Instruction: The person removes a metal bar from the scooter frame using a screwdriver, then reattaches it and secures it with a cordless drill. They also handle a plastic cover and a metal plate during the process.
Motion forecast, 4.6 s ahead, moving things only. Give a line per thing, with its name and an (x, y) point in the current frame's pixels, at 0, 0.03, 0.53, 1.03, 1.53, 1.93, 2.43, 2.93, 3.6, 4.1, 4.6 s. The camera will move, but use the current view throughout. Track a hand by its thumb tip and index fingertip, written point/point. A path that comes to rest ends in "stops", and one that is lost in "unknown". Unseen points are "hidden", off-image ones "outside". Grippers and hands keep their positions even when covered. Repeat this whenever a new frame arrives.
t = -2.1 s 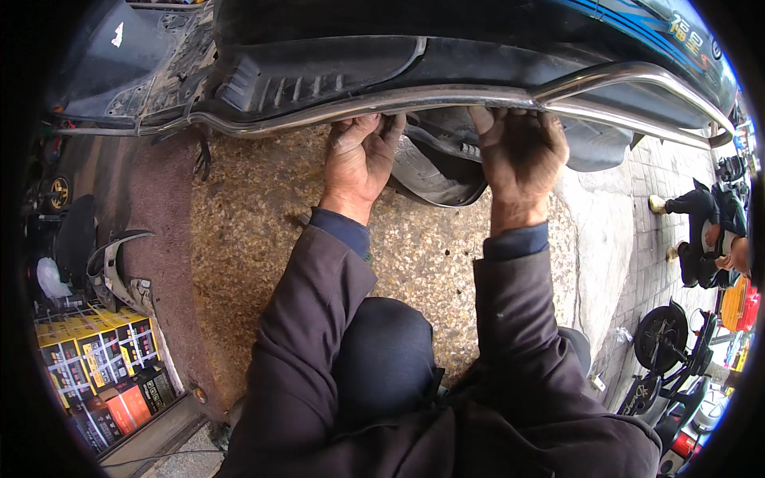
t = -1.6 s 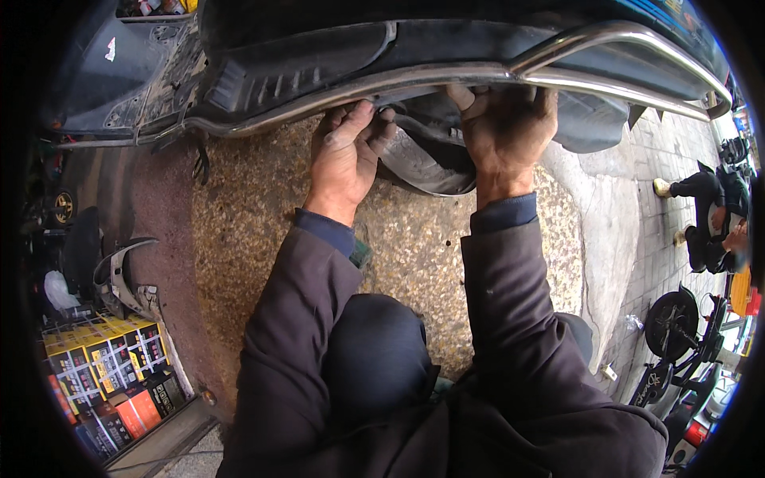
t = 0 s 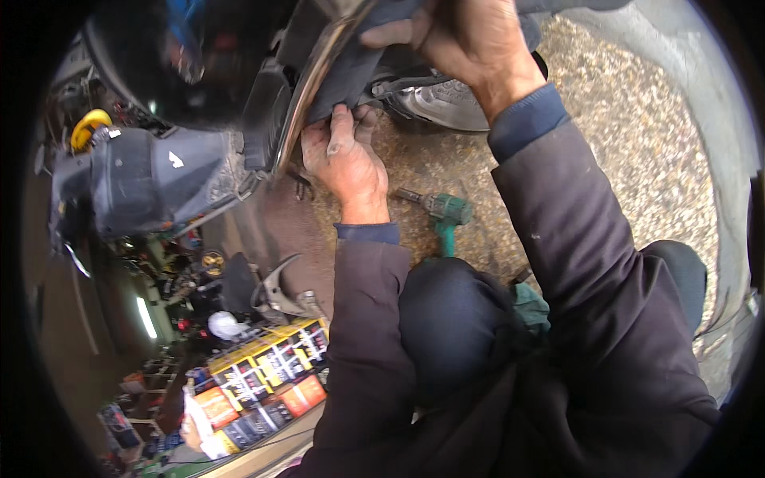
left hand: (342, 110)/(327, 102) (341, 110)/(325, 102) (237, 94)/(248, 118) (233, 66)/(240, 77) (268, 130)/(264, 137) (339, 132)/(328, 125) (331, 130)/(322, 126) (335, 114)/(342, 105) (320, 111)/(341, 94) (310, 117)/(337, 90) (325, 127)/(347, 114)
right hand: outside outside outside outside outside (388, 7)/outside (379, 9)/(395, 5) (380, 9)/outside unknown

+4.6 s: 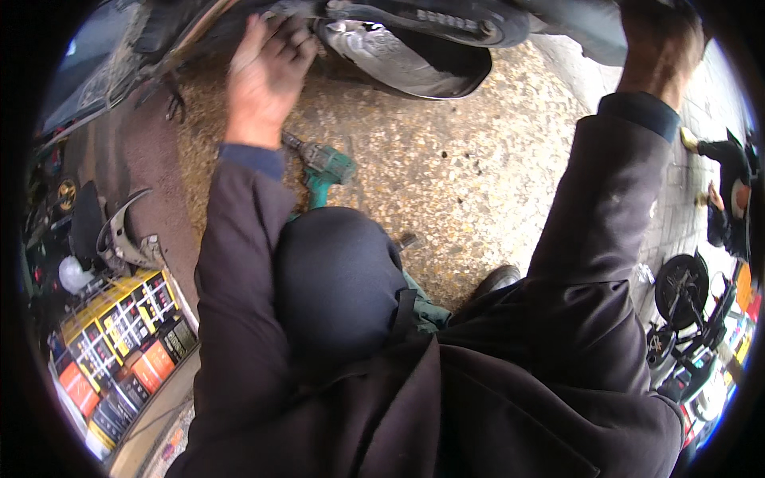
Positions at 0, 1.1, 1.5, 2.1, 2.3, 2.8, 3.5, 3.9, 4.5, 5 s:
green cordless impact drill: (324, 167) (348, 166) (272, 191) (265, 214) stops
left hand: (248, 26)/(279, 21) (314, 151)/(313, 141) (249, 177)/(256, 178) (309, 284)/(302, 284) (376, 342)/(369, 342) (357, 347)/(355, 348) (164, 37)/(175, 17) outside (291, 6)/outside (509, 146)/(469, 6)

